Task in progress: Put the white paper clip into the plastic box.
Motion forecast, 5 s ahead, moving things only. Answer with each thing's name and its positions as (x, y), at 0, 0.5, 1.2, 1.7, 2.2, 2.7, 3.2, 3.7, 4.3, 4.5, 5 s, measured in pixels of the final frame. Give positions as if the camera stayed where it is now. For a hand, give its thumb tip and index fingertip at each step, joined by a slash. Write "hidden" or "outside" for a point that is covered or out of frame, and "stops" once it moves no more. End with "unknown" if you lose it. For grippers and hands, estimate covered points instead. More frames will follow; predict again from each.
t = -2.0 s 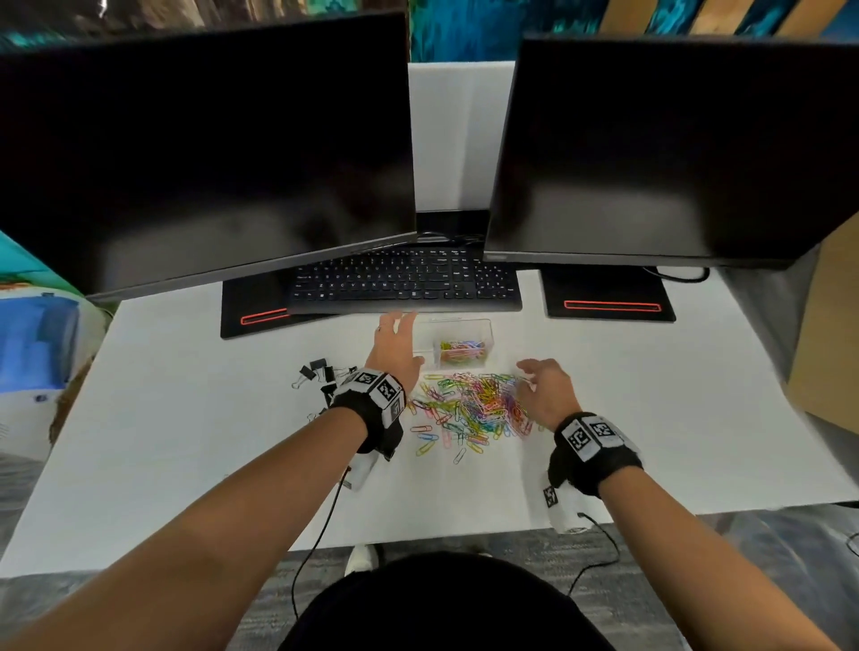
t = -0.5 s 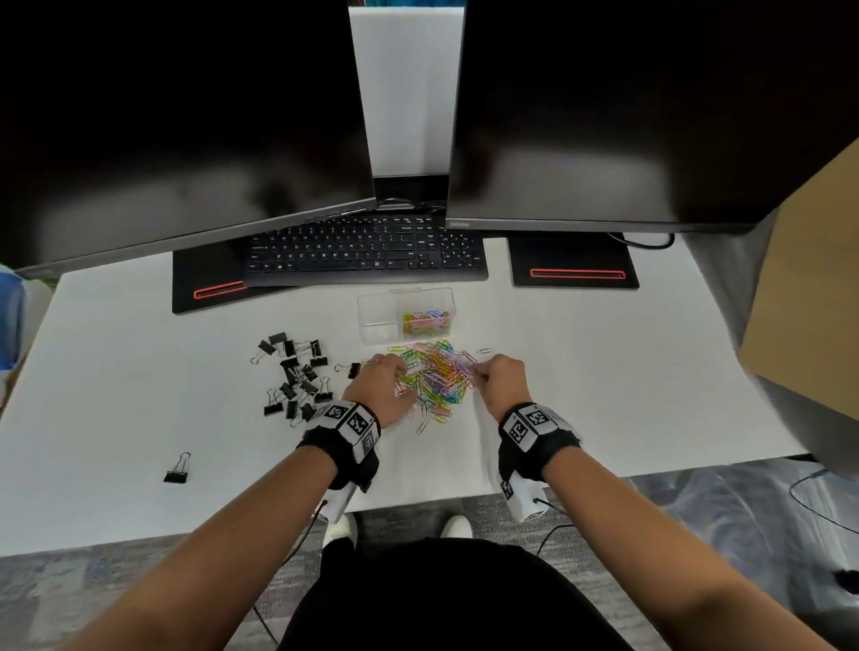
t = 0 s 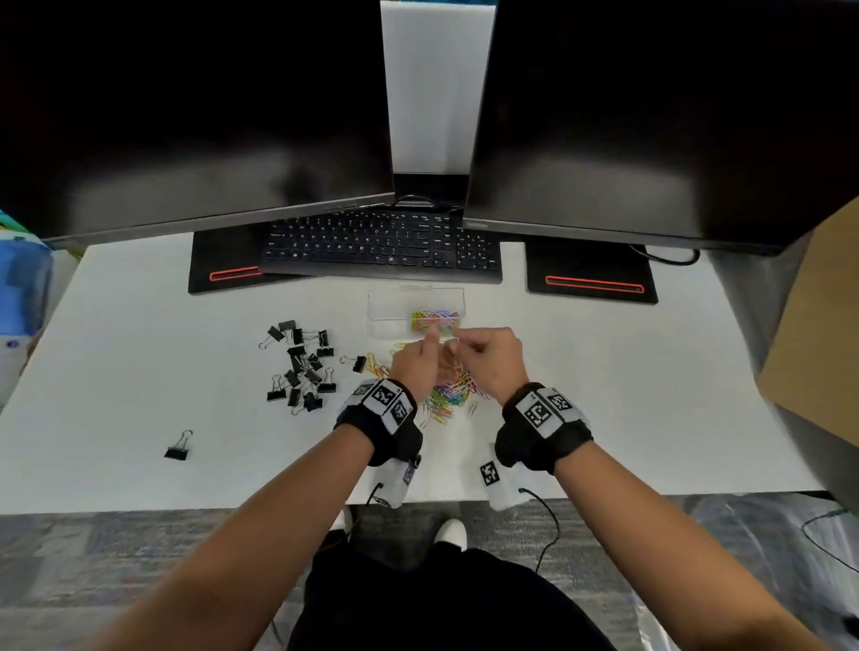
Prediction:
small bunch of white and pink paper clips: hidden hidden (441, 363) (428, 367) (423, 369) (425, 354) (420, 304) (429, 291) (445, 279) (441, 276) (438, 291)
left hand: (434, 324)/(453, 356) (419, 352)/(432, 365) (424, 333)/(449, 361) (419, 353)/(431, 361) (418, 354)/(425, 359) (412, 331)/(432, 350) (439, 300)/(438, 300) (446, 293)/(446, 289) (443, 272)/(446, 261) (443, 271)/(444, 261) (430, 284)/(442, 278)
right hand: (456, 343)/(450, 334) (470, 419)/(494, 390) (487, 365)/(481, 364) (461, 402)/(466, 396) (468, 390)/(468, 379) (440, 357)/(433, 346) (462, 346)/(460, 338) (468, 348)/(463, 347) (441, 308)/(454, 273) (436, 298)/(441, 282) (454, 295)/(448, 283)

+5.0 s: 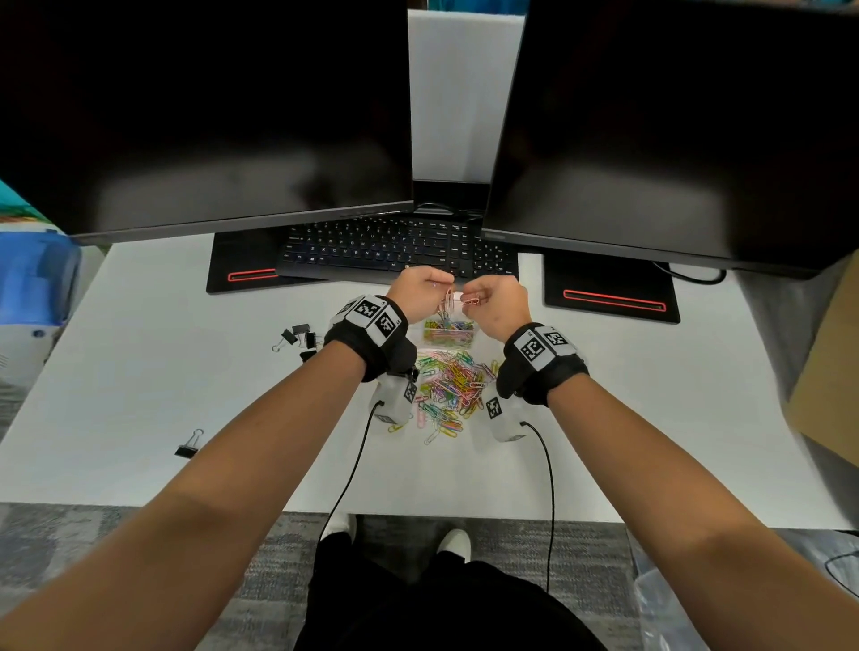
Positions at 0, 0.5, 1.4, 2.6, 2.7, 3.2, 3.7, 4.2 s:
clear plastic box: (447, 329) (447, 329) (431, 324) (425, 328) (426, 329) (426, 325) (424, 320) (415, 324)
small bunch of white and pink paper clips: (452, 302) (450, 322) hidden hidden hidden hidden hidden hidden
left hand: (445, 295)/(457, 289) (433, 305)/(446, 280) (410, 309)/(419, 291) (410, 303)/(414, 300) (408, 303)/(414, 301) (419, 300)/(423, 292) stops
right hand: (469, 307)/(464, 294) (479, 306)/(466, 298) (428, 319)/(453, 306) (439, 317)/(451, 311) (444, 310)/(451, 312) (450, 300)/(443, 310) (451, 315)/(441, 322) (440, 319)/(430, 322)

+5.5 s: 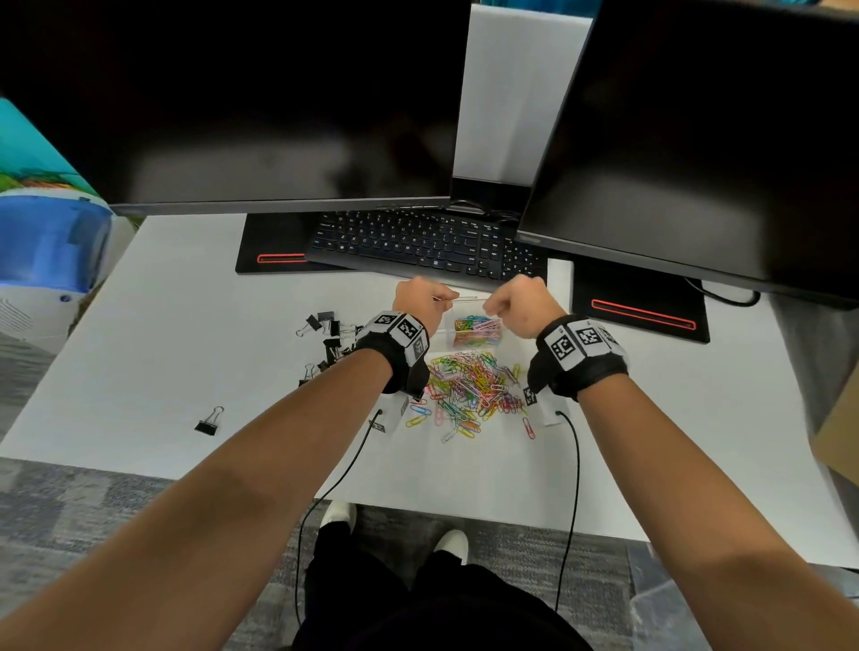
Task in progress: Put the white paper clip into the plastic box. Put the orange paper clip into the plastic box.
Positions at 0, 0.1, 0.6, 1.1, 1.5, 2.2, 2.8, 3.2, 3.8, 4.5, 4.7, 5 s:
clear plastic box: (470, 325) (465, 324) (467, 324) (456, 317) (455, 316) (455, 317) (453, 317) (441, 322) stops
pile of colored paper clips: (467, 389) (467, 389) (467, 389) (467, 389) (467, 389) (467, 389) (467, 389) (467, 389) (468, 393) (483, 420) stops
small bunch of mixed-color paper clips: hidden hidden hidden hidden hidden hidden hidden hidden hidden (437, 386) (430, 388) (419, 385)
left hand: (448, 298)/(451, 293) (447, 298)/(452, 293) (441, 295)/(447, 291) (427, 289)/(433, 285) (426, 288)/(432, 284) (428, 290)/(434, 287) (427, 288)/(433, 285) (426, 297)/(432, 282) (427, 391)/(442, 380) (441, 388)/(449, 378) (438, 386)/(445, 377) (433, 381)/(439, 377)
right hand: (510, 308)/(487, 308) (501, 326)/(479, 334) (504, 293)/(486, 296) (511, 334)/(497, 315) (486, 327)/(504, 325) (498, 347)/(513, 346) (512, 311)/(504, 312) (509, 326)/(499, 316) (484, 431)/(506, 380) (522, 427)/(521, 436) (523, 422)/(518, 419) (520, 421)/(517, 408)

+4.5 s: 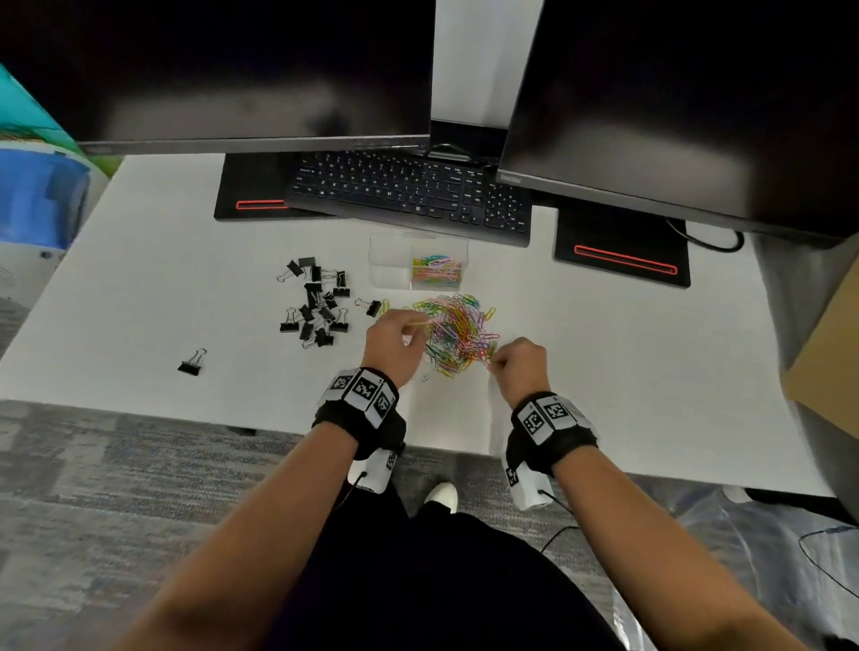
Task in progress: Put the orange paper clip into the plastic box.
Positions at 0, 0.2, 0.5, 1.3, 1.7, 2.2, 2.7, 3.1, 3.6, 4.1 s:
small bunch of mixed-color paper clips: (416, 326) (411, 327) (402, 323) (392, 340) (402, 346) (397, 319) (377, 312) (396, 309) (377, 312) (348, 324)
left hand: (420, 327)/(429, 319) (417, 326)/(425, 319) (413, 322)/(419, 319) (371, 317)/(400, 334) (389, 321)/(415, 339) (380, 298)/(403, 310) (365, 294)/(382, 302) (379, 288)/(404, 301) (364, 292)/(380, 297) (339, 304)/(348, 306)
right hand: (501, 368)/(500, 377) (502, 362)/(498, 361) (499, 361)/(497, 351) (441, 374)/(445, 371) (452, 347)/(449, 353) (444, 327)/(437, 322) (428, 355)/(414, 350) (425, 308)/(416, 301) (422, 323)/(411, 319) (416, 346)/(408, 351)

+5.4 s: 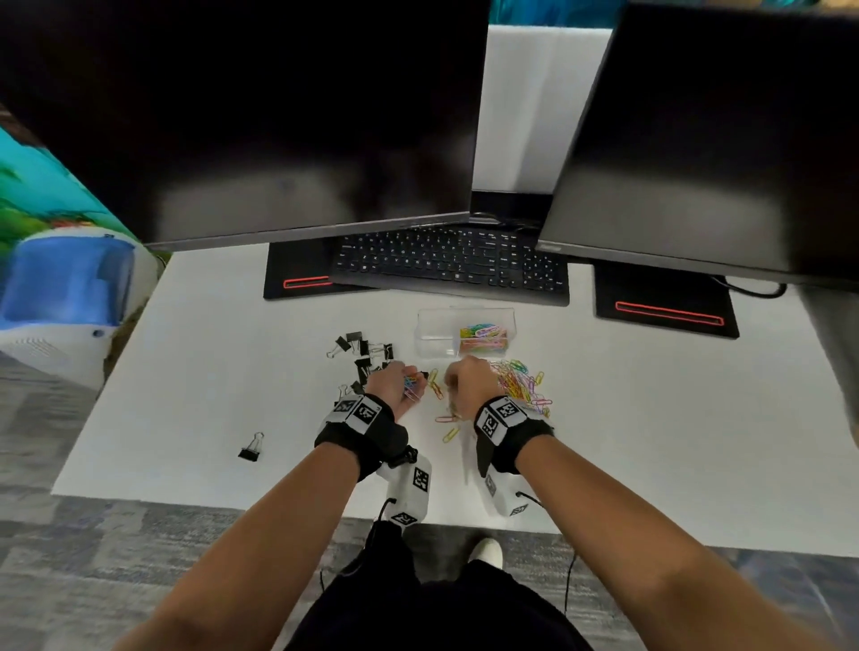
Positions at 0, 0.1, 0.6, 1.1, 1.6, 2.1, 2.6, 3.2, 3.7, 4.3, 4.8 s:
clear plastic box: (464, 332) (464, 332) (464, 332) (464, 332) (506, 320) (479, 313) (498, 334) stops
pile of colored paper clips: (514, 384) (514, 384) (514, 384) (514, 384) (514, 384) (514, 384) (520, 405) (539, 417) (544, 411) stops
small bunch of mixed-color paper clips: (412, 388) (413, 379) (451, 357) (497, 313) (505, 317) (507, 324) (507, 324) hidden hidden hidden hidden
tangle of yellow and red paper clips: hidden hidden hidden hidden hidden hidden hidden (507, 391) (510, 366) (490, 308) (500, 287)
left hand: (404, 369)/(409, 369) (408, 365)/(414, 367) (453, 343)/(461, 353) (496, 317)/(501, 306) (481, 322)/(505, 309) (490, 338)/(503, 335) (490, 402)/(505, 387) (492, 395)/(505, 399) (497, 357)/(502, 359) (486, 298)/(484, 299) (498, 286)/(493, 282)
right hand: (460, 388)/(448, 383) (462, 375)/(451, 373) (491, 330)/(487, 328) (514, 360)/(507, 357) (517, 361)/(510, 359) (539, 365)/(534, 360) (509, 382)/(507, 382) (529, 411)/(518, 404) (539, 367)/(525, 371) (506, 320)/(501, 308) (506, 303)/(502, 296)

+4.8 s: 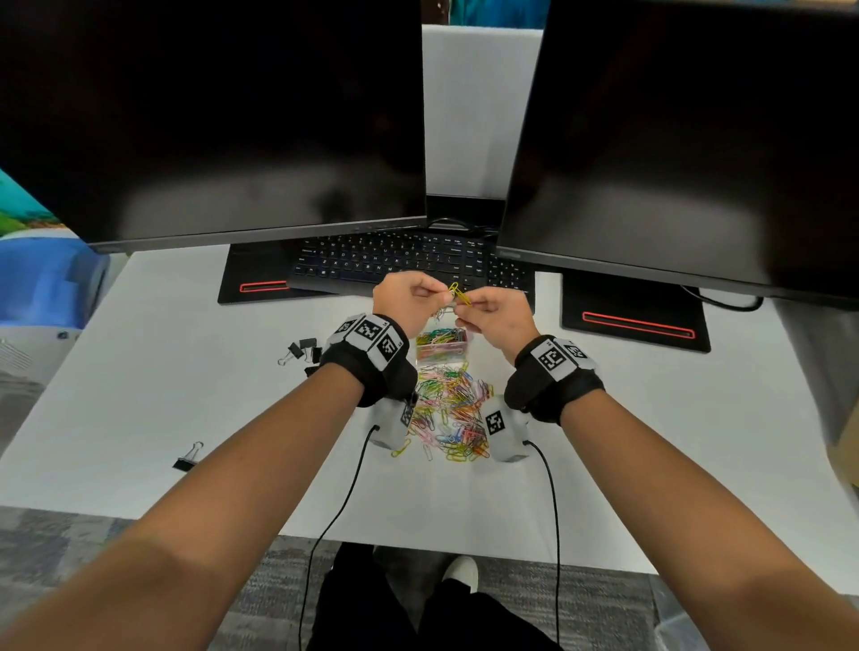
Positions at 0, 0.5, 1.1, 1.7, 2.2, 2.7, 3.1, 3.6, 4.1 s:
pile of colored paper clips: (448, 413) (448, 413) (448, 413) (415, 432) (442, 426) (450, 425) stops
tangle of yellow and red paper clips: (455, 295) (433, 339) (441, 339) hidden hidden hidden hidden hidden hidden
left hand: (449, 293)/(445, 289) (412, 316)/(423, 310) (376, 392)/(396, 381) (388, 405)/(391, 378) (424, 416)/(408, 387) (423, 436)/(393, 396) (419, 471)/(399, 409) (419, 471)/(398, 409) (443, 312)/(457, 350)
right hand: (459, 311)/(457, 304) (452, 330)/(439, 331) (463, 396)/(432, 374) (444, 405)/(420, 388) (487, 405)/(466, 389) (485, 464)/(518, 444) (481, 464)/(478, 447) (482, 444)/(478, 444) (461, 358)/(460, 366)

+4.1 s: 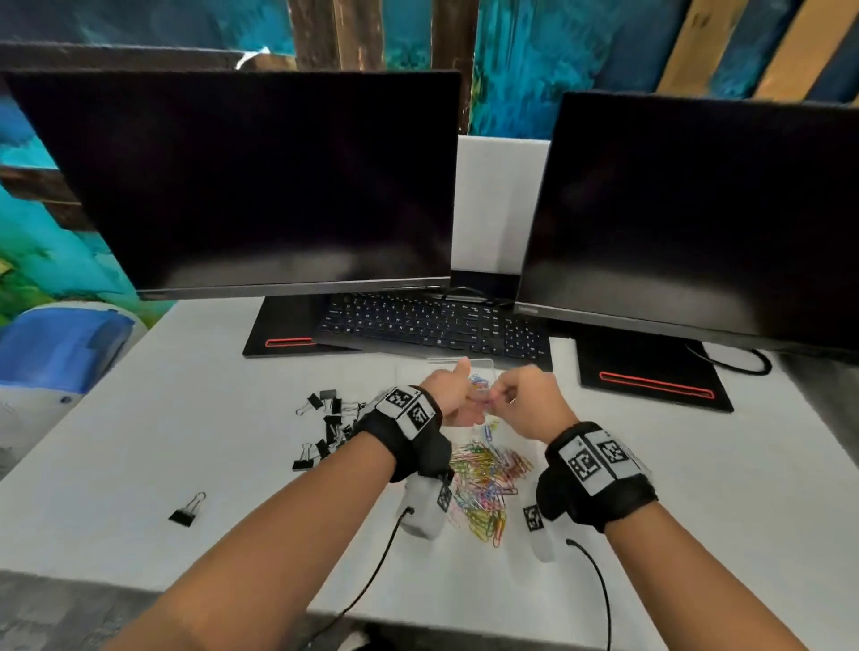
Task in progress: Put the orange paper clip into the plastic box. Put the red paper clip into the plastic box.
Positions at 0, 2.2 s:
left hand: (468, 357)/(481, 398) (445, 434)/(432, 436)
right hand: (488, 399)/(488, 407) (480, 497)/(496, 475)

